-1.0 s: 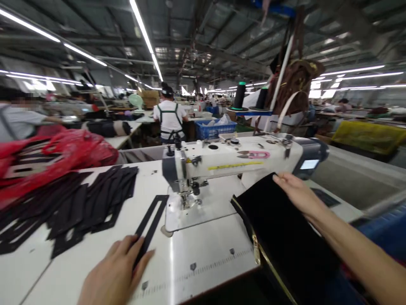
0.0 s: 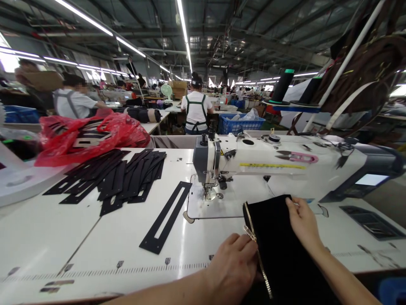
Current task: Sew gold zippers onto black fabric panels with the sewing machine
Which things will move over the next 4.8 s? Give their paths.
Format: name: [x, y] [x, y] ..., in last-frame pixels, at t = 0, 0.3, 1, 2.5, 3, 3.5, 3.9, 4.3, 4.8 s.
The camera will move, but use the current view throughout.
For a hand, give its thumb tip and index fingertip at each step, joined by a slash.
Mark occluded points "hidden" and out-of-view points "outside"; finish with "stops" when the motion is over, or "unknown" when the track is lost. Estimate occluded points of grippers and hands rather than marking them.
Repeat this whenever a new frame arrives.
black fabric panel with gold zipper: [282, 250] [251, 240] [251, 238] [238, 229] [238, 237] [239, 234] [236, 236] [237, 237] [238, 232]
black slotted zipper frame strip: [167, 216] [167, 216] [167, 216] [167, 216] [167, 216] [167, 216] [169, 237] [172, 245] [209, 238]
left hand: [266, 276]/[254, 264] [231, 256]/[227, 254] [231, 265]/[226, 213] [212, 251]/[211, 204] [218, 231]/[214, 200] [216, 232]/[216, 201] [153, 304]/[172, 240] [154, 247]/[173, 232] [204, 225]/[210, 221]
right hand: [286, 199]/[287, 204] [258, 190]/[257, 192] [258, 213]/[268, 196] [209, 282]/[207, 257] unknown

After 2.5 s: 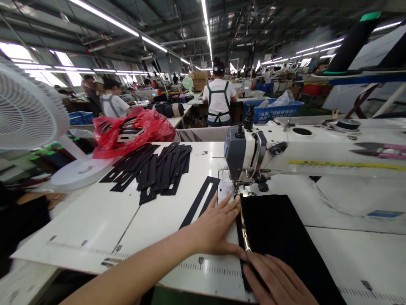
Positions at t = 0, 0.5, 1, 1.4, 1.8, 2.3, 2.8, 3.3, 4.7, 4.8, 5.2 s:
black fabric panel with gold zipper: [282, 241] [283, 252] [286, 250] [278, 247] [279, 249] [282, 244] [277, 236] [273, 237] [278, 229] [279, 226] [277, 215]
black slotted zipper frame strip: [200, 203] [200, 203] [200, 203] [200, 235] [204, 245] [245, 245] [242, 234] [238, 234] [241, 229] [242, 226] [244, 219]
left hand: [250, 261]/[244, 205] [255, 239]/[247, 201] [254, 241]/[251, 203] [189, 301]/[204, 240] [186, 244]/[204, 231] [238, 230]/[245, 225] [231, 224]/[241, 216] [228, 225]/[238, 214] [238, 222]/[243, 213] [238, 220]/[242, 212] [239, 206]/[244, 203]

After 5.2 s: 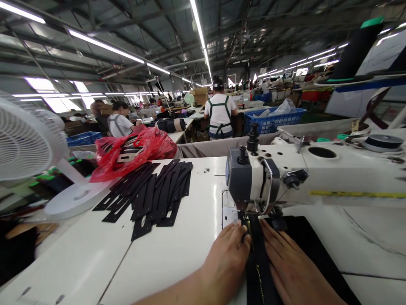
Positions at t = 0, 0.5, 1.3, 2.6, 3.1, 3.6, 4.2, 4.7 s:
black fabric panel with gold zipper: [301, 258] [299, 254] [299, 253] [305, 256] [299, 241] [295, 237] [295, 236] [302, 243]
black slotted zipper frame strip: [258, 263] [259, 258] [259, 261] [260, 263] [258, 245] [256, 236] [259, 237] [256, 242]
left hand: [250, 244]/[255, 237] [251, 245]/[255, 234] [251, 245]/[254, 234] [250, 252]/[257, 249] [248, 232]/[252, 235] [242, 241]/[250, 229] [249, 250]/[257, 239] [248, 261]/[256, 251]
right hand: [270, 258]/[253, 231] [274, 260]/[255, 230] [273, 259]/[253, 228] [276, 265]/[254, 236] [268, 242]/[248, 219] [261, 237]/[250, 231] [260, 221]/[259, 226] [270, 248]/[257, 235]

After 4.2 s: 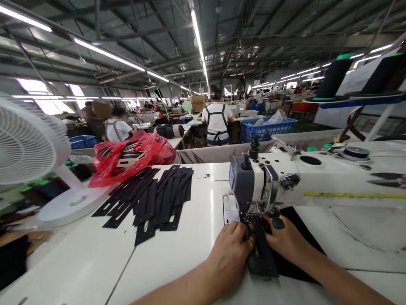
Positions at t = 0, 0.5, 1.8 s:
black fabric panel with gold zipper: [292, 237] [298, 242] [292, 226]
black slotted zipper frame strip: [259, 239] [257, 243] [253, 227]
left hand: [250, 251]/[257, 240] [250, 261]/[257, 252] [251, 241]/[251, 241]
right hand: [259, 224]/[259, 229] [269, 248]/[257, 237] [271, 240]/[254, 238]

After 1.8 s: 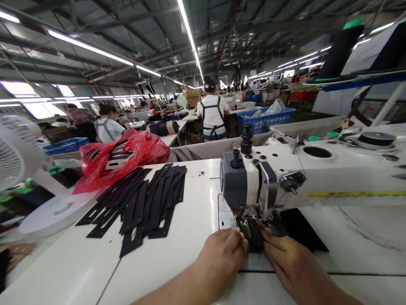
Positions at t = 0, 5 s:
black fabric panel with gold zipper: [295, 229] [310, 291]
black slotted zipper frame strip: [251, 230] [281, 232]
left hand: [248, 247]/[249, 246] [243, 242]/[245, 236]

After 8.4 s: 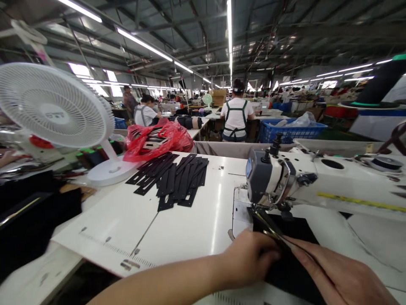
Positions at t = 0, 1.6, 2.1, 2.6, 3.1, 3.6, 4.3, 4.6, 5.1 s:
black fabric panel with gold zipper: [292, 258] [311, 266] [291, 262] [296, 263] [299, 262] [295, 258] [297, 256] stops
black slotted zipper frame strip: [279, 237] [282, 237] [260, 256] [264, 255] [266, 253] [264, 256] [263, 252] stops
left hand: [273, 254]/[282, 256] [251, 217]/[258, 218] [246, 235]/[254, 235] [252, 234]/[252, 235] [252, 233]/[255, 231] [256, 234]/[260, 232] [253, 229]/[261, 228] [251, 262]/[262, 239] [255, 250]/[264, 244]

